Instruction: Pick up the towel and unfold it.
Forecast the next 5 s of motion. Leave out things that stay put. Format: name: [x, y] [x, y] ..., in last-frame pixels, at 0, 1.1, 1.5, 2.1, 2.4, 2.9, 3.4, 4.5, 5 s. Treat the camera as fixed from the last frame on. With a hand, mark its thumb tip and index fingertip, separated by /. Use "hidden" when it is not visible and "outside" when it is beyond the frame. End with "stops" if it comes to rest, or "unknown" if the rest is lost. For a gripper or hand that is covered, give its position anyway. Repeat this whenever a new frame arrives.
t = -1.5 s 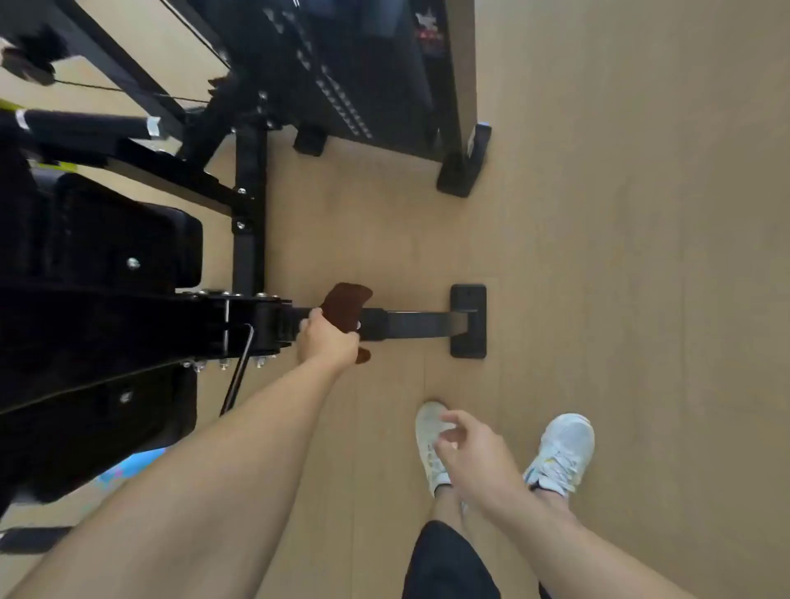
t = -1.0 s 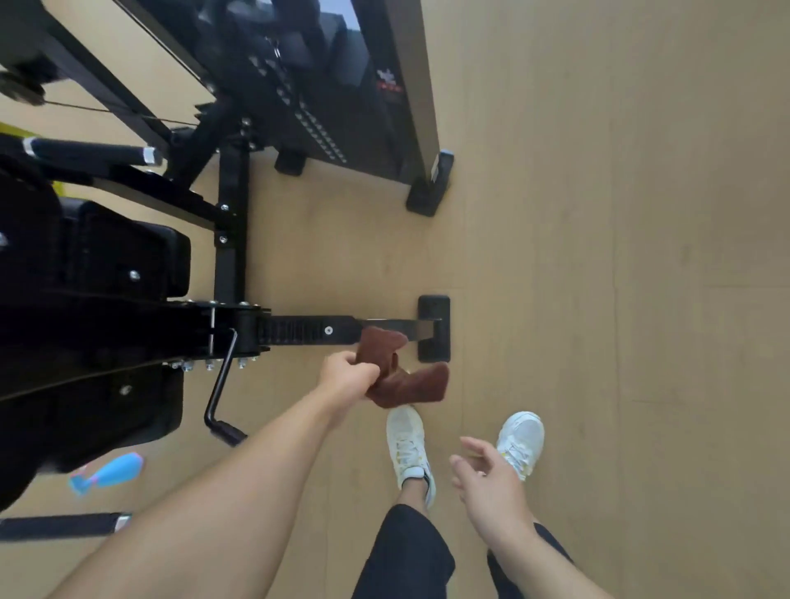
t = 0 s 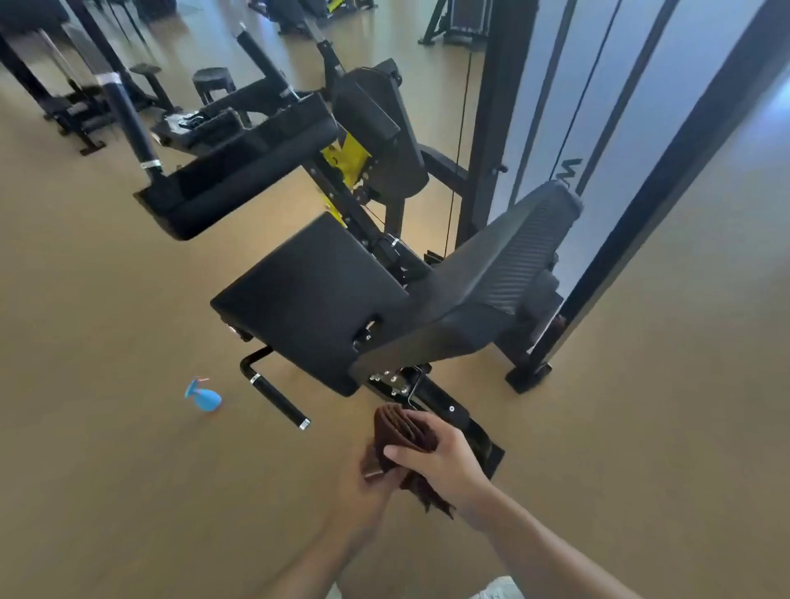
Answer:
brown towel: [405, 447] [237, 318] [237, 289] [258, 283] [270, 279] [279, 276] [268, 273] [261, 258] [251, 274]
left hand: [404, 467]/[394, 441] [204, 323]/[216, 324] [236, 270]/[241, 281] [268, 252]/[275, 269] [255, 264]/[263, 274] [241, 270]/[249, 269] [231, 280]/[239, 274] [231, 196]/[233, 211] [227, 209]/[234, 222]
right hand: [386, 451]/[396, 414] [267, 302]/[258, 299] [251, 260]/[243, 252] [275, 267]/[271, 261] [297, 261]/[296, 263] [304, 261]/[310, 252] [290, 243]/[293, 237] [305, 306]/[306, 312] [317, 327]/[317, 316]

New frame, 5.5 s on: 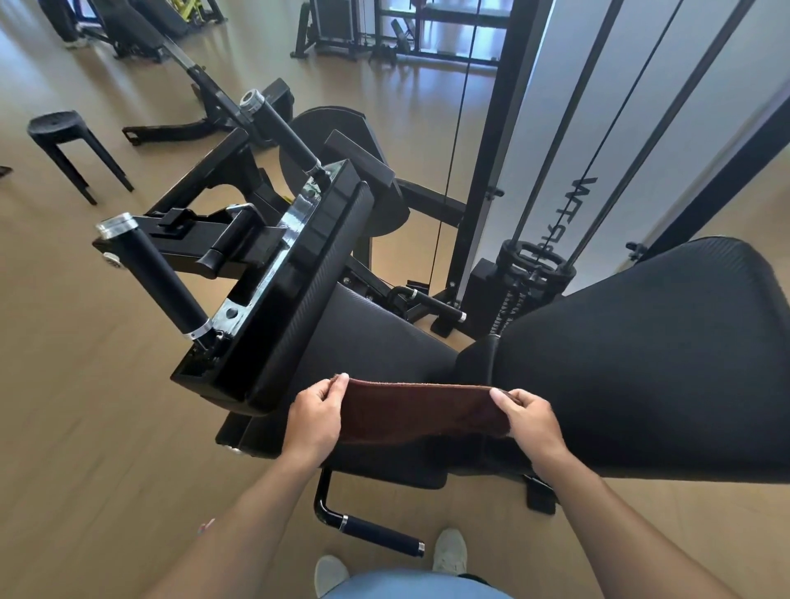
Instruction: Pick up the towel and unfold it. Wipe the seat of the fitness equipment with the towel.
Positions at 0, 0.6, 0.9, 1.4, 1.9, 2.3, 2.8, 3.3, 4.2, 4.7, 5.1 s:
brown towel: [417, 411] [410, 406] [403, 397] [394, 393] [401, 413] [394, 420] [407, 441] [390, 455] [381, 405] [329, 412] [330, 357]
left hand: [341, 374]/[350, 399] [407, 400]/[414, 389] [403, 400]/[412, 390] [399, 426]/[404, 384] [382, 385]/[393, 379] [360, 364]/[383, 375] [378, 425]/[378, 424] [367, 454]/[367, 445] [341, 433]/[340, 415] [247, 405]/[240, 404] [246, 408]/[245, 402]
right hand: [492, 392]/[492, 413] [414, 393]/[407, 399] [407, 385]/[400, 391] [408, 378]/[398, 385] [428, 335]/[416, 352] [426, 392]/[403, 397] [415, 423]/[414, 394] [411, 461]/[421, 449] [370, 419]/[387, 388] [325, 437]/[320, 408] [311, 370]/[316, 347]

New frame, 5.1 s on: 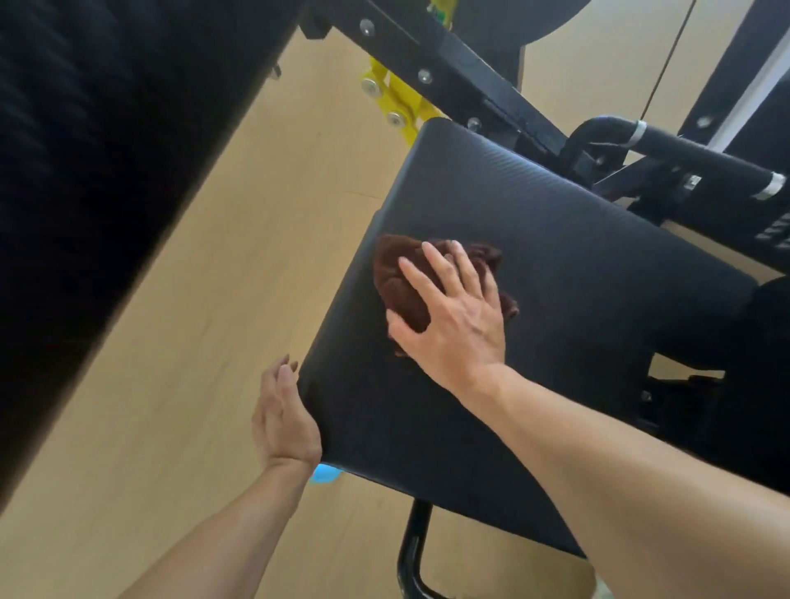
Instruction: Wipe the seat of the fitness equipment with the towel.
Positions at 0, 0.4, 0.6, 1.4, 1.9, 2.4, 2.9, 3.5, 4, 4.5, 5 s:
brown towel: [432, 284] [365, 423] [365, 418] [313, 437] [427, 300] [462, 161] [564, 219] [500, 376] [486, 180] [690, 255] [630, 220]
left hand: [276, 374]/[289, 355] [280, 365]/[300, 354] [274, 370]/[297, 352] [221, 493]/[216, 441] [394, 327]/[381, 289] [422, 307]/[396, 264] stops
right hand: [392, 311]/[404, 261] [355, 474]/[339, 422] [347, 470]/[335, 403] [308, 500]/[276, 456] [408, 308]/[411, 258] [447, 162]/[449, 122] [551, 227]/[563, 191] [461, 387]/[487, 340] [477, 186]/[482, 150] [685, 246]/[717, 239] [631, 219]/[644, 203]

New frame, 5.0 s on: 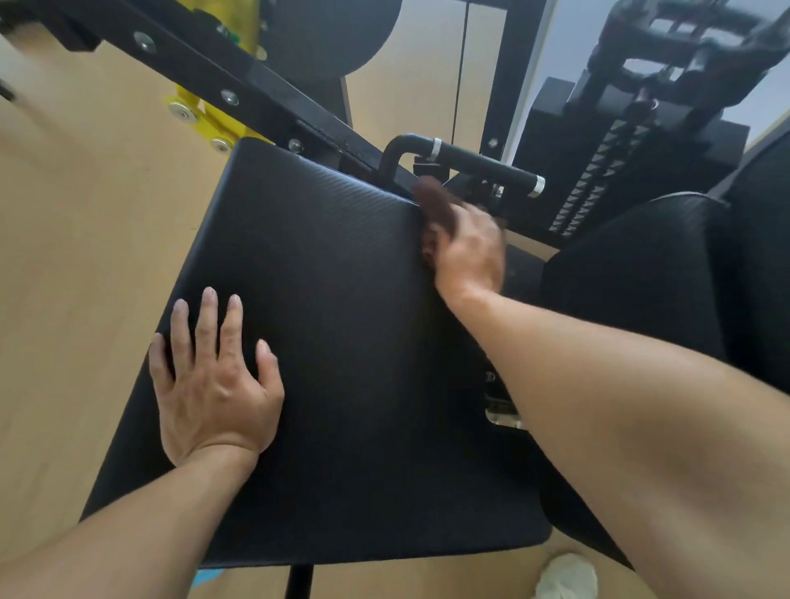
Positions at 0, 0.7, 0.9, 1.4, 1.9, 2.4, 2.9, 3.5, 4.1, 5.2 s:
brown towel: [444, 222] [355, 215] [503, 249] [377, 485] [504, 258] [436, 501] [481, 451] [491, 477] [470, 446] [477, 286]
right hand: [443, 221]/[453, 207] [355, 225]/[347, 198] [500, 256]/[519, 241] [353, 537]/[354, 475] [501, 260]/[523, 247] [422, 530]/[438, 479] [478, 464]/[508, 430] [487, 486]/[510, 447] [462, 451]/[495, 430] [481, 288]/[485, 266]

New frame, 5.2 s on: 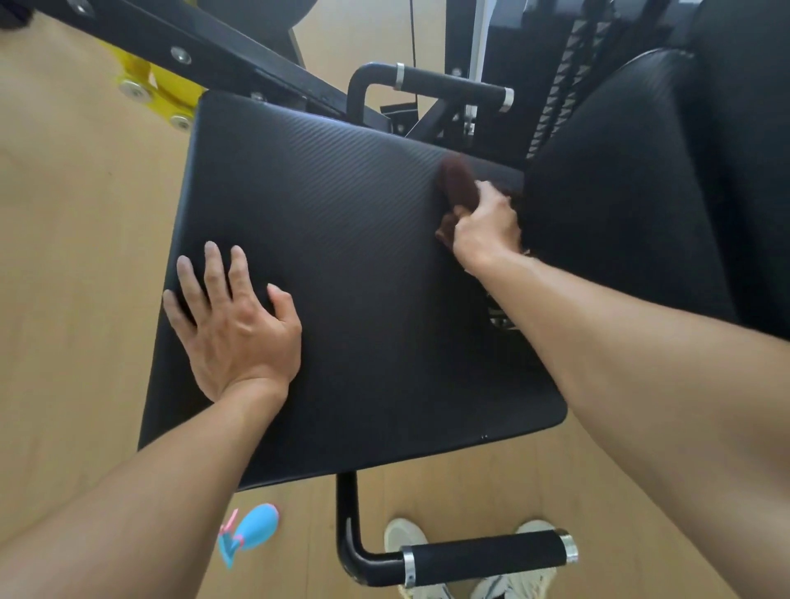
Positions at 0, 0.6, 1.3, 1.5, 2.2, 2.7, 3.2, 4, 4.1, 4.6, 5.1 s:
brown towel: [463, 204] [442, 465] hidden hidden outside outside outside [426, 359] [454, 357] [510, 397] outside
left hand: [269, 289]/[227, 252] [336, 565]/[322, 495] outside unknown
right hand: [467, 203]/[467, 183] [449, 482]/[425, 446] unknown

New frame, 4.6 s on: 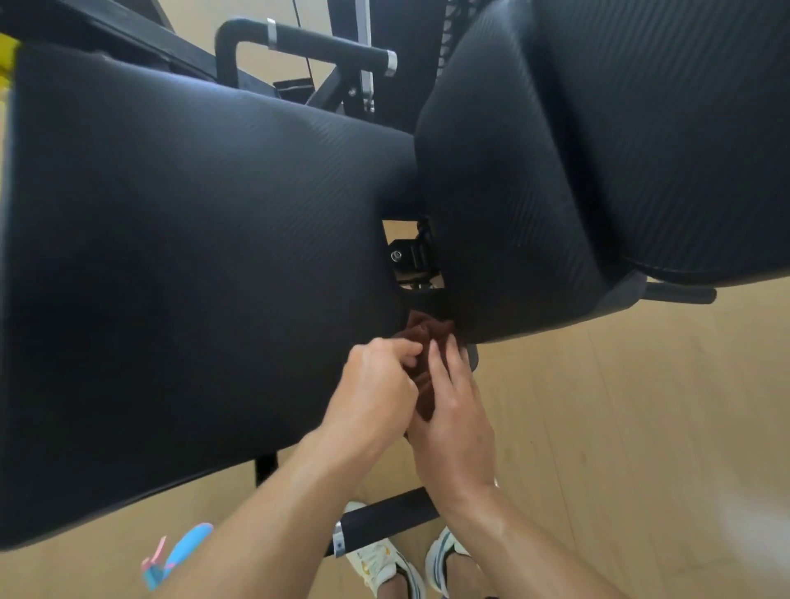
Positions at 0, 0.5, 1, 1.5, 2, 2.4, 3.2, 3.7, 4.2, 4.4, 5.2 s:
brown towel: [422, 352] outside hidden hidden outside outside outside outside outside [20, 235] [1, 418]
left hand: [406, 366]/[419, 337] outside unknown
right hand: [406, 394]/[429, 338] outside unknown

